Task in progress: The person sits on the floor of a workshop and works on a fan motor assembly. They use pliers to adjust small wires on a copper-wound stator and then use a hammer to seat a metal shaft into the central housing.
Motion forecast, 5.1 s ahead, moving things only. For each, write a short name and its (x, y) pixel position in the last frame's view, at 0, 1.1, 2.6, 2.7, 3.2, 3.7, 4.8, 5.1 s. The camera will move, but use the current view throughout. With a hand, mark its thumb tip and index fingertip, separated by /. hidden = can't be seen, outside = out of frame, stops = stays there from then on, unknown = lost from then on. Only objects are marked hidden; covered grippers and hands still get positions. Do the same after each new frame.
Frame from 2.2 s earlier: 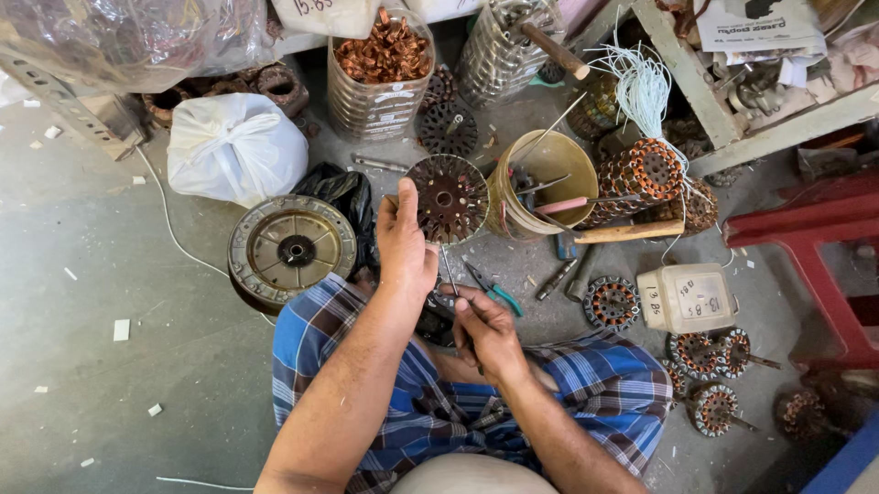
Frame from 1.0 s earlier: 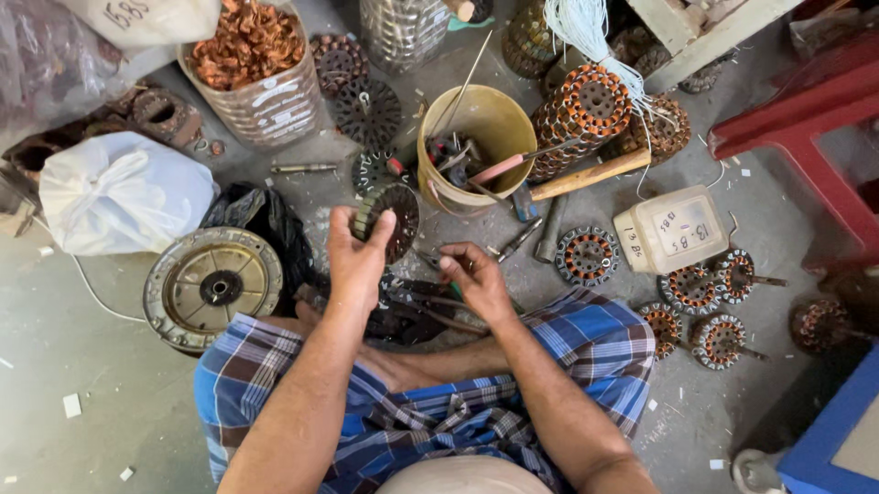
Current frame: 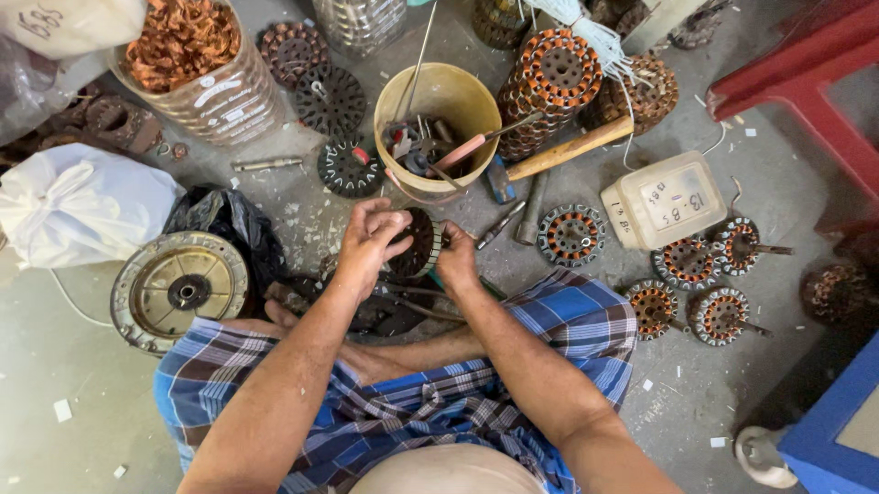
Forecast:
bare slotted stator core: (415, 243) (396, 257) (394, 261) (393, 261) (379, 263) (379, 263) (393, 253) (395, 252)
teal-handled needle-nose pliers: (465, 269) (465, 269) hidden hidden (445, 268) (339, 213) (368, 270) (373, 269)
thin pointed file with dark green handle: (483, 281) (479, 274) (409, 243) (410, 245) (383, 259) (338, 291) (384, 261) (386, 258)
left hand: (395, 222)/(386, 205) (387, 246)/(384, 237) (376, 243)/(382, 234) (372, 240)/(379, 236) (370, 223)/(364, 220) (350, 235)/(341, 234) (366, 295)/(367, 291) (373, 295)/(373, 293)
right hand: (421, 243)/(424, 234) (409, 251)/(408, 247) (416, 263)/(417, 252) (424, 270)/(430, 251) (441, 256)/(448, 247) (408, 233)/(406, 222) (410, 247)/(410, 245) (411, 245)/(411, 244)

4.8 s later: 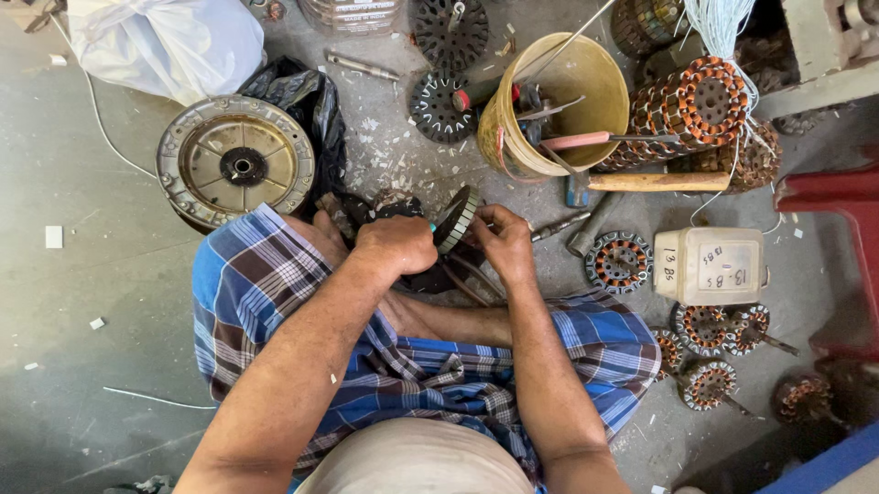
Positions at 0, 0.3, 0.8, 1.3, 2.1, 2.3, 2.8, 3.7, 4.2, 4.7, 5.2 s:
bare slotted stator core: (457, 220) (458, 218) (462, 217) (457, 199) (472, 192) stops
teal-handled needle-nose pliers: (433, 228) (434, 228) (437, 227) (432, 215) (444, 209) (442, 203) stops
pink-handled pliers: (569, 141) (569, 141) (569, 141) (551, 145) (639, 127) (782, 89) (591, 235) (512, 241) (513, 241) (530, 236) (524, 235)
thin pointed file with dark green handle: (483, 231) (486, 230) (556, 233) (587, 266) stops
left hand: (422, 252)/(417, 247) (426, 254)/(421, 250) (453, 259)/(415, 224) (454, 243)/(415, 211) (466, 228)/(427, 207) (458, 221)/(431, 203) (454, 221)/(431, 194) (447, 213)/(443, 184) (442, 211)/(447, 189) stops
right hand: (473, 220)/(471, 217) (473, 218)/(472, 216) (491, 235)/(493, 237) (571, 135)/(582, 128) (634, 145)/(681, 124) (767, 126)/(767, 121) (579, 277)/(559, 252) (500, 262)/(489, 251) (498, 263)/(491, 248) (524, 253)/(531, 237) (503, 256)/(495, 253)

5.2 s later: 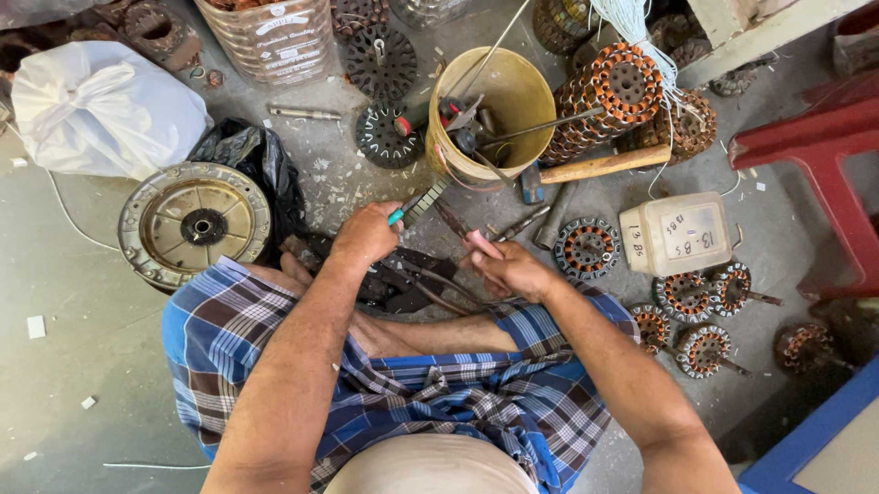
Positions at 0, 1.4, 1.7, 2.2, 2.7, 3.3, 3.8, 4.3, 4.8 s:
pink-handled pliers: (468, 235) (472, 238) (472, 239) (480, 234) (491, 255) (491, 255) (491, 255) (470, 237) (470, 237)
right hand: (470, 258)/(465, 257) (477, 259)/(465, 259) (474, 263)/(473, 252) (488, 265)/(489, 232) (444, 205)/(448, 211) (441, 207)/(450, 203) (438, 209)/(447, 202) (479, 249)/(491, 231) (482, 267)/(469, 253)

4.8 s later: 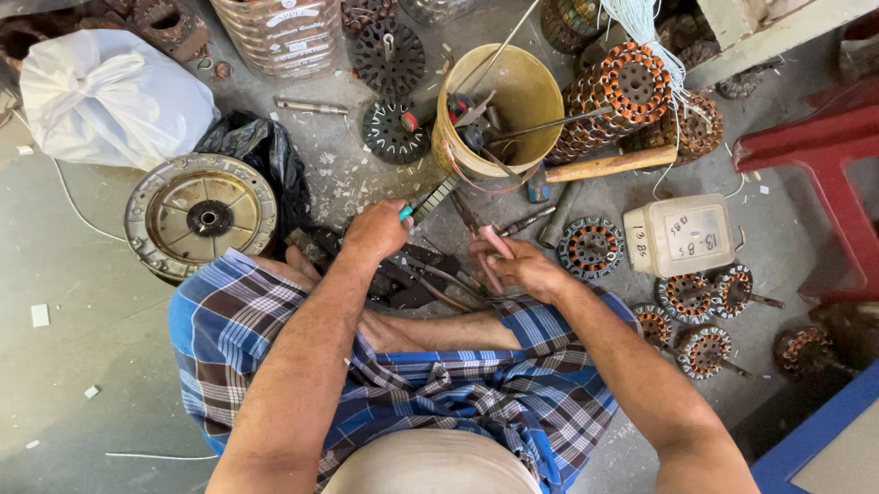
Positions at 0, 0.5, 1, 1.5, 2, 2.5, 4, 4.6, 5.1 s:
right hand: (487, 264)/(473, 250) (488, 256)/(490, 247) (482, 258)/(475, 245) (489, 250)/(477, 259) (487, 253)/(477, 255) (486, 249)/(471, 253) (468, 248)/(478, 239) (458, 202)/(460, 199) (453, 205)/(463, 193)

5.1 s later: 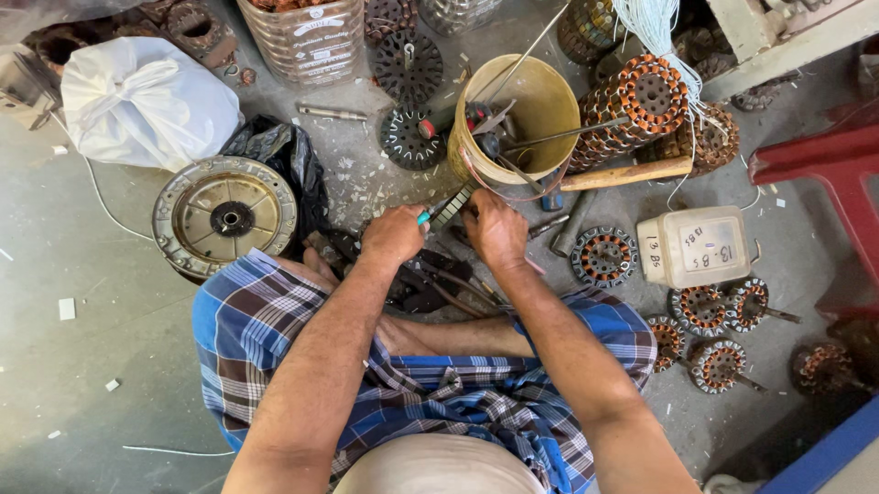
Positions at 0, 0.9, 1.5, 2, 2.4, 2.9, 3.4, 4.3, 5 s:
bare slotted stator core: (450, 207) (452, 207) (482, 234) stops
teal-handled needle-nose pliers: (424, 217) (426, 217) (431, 202) (513, 247) (517, 278) (511, 284) (521, 301) (502, 265) (488, 281)
thin metal pin: hidden hidden (491, 199) (534, 179) (535, 184) (540, 187) (537, 185) (536, 183) hidden
left hand: (425, 227)/(426, 212) (425, 227)/(424, 215) (438, 208)/(430, 190) (474, 236)/(464, 214) (479, 243)/(473, 229) (478, 240)/(468, 217) (484, 241)/(482, 216) (485, 228)/(481, 220) (487, 225)/(477, 234)
right hand: (466, 216)/(476, 204) (468, 214)/(475, 210) (483, 218)/(488, 216) (524, 215)/(531, 215) (520, 220)/(529, 215) (531, 220)/(539, 217) (543, 211)/(524, 231) (531, 217)/(522, 223) (502, 247)/(506, 236)

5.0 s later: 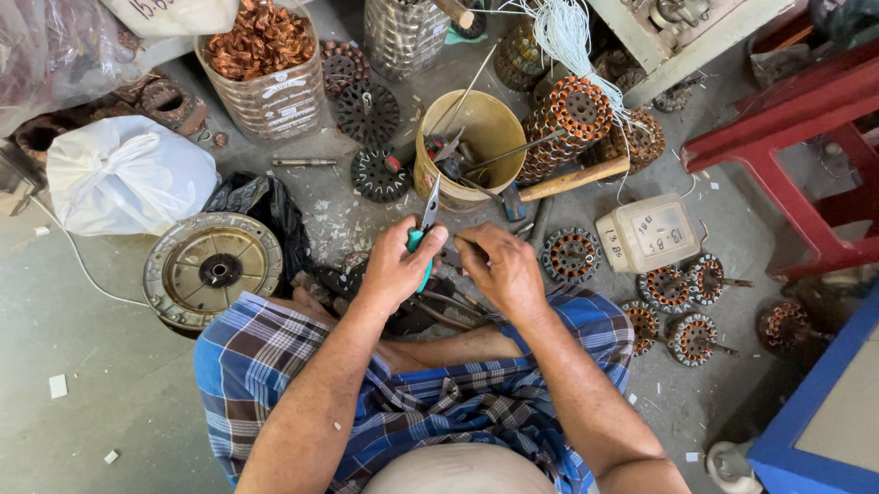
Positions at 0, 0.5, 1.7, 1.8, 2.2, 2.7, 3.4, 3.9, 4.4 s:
bare slotted stator core: (433, 226) (433, 226) (433, 226) (433, 226) (473, 222) (610, 199) (419, 199) (326, 193) (443, 250)
teal-handled needle-nose pliers: (424, 231) (426, 228) (373, 200) (391, 222) stops
long-handled metal pincers: (439, 307) (439, 307) (439, 307) (428, 300) (438, 296) (473, 279) hidden hidden hidden
dark greasy rag: (412, 316) (412, 316) (412, 316) (412, 316) (412, 316) (431, 292) (455, 300) (479, 301) (493, 298)
left hand: (444, 231)/(438, 242) (444, 233)/(443, 236) (373, 223)/(351, 213) (410, 236)/(381, 242) (411, 245)/(398, 238) (432, 236)/(429, 215) (368, 246)/(354, 230) (266, 229)/(268, 225) (418, 263)/(414, 265)
right hand: (460, 246)/(462, 236) (460, 237)/(461, 250) (435, 299)/(443, 279) (431, 308)/(438, 281) (448, 303)/(449, 285) (491, 275)/(493, 260) (473, 285)/(467, 284) (507, 288)/(498, 287) (533, 200)/(529, 195)

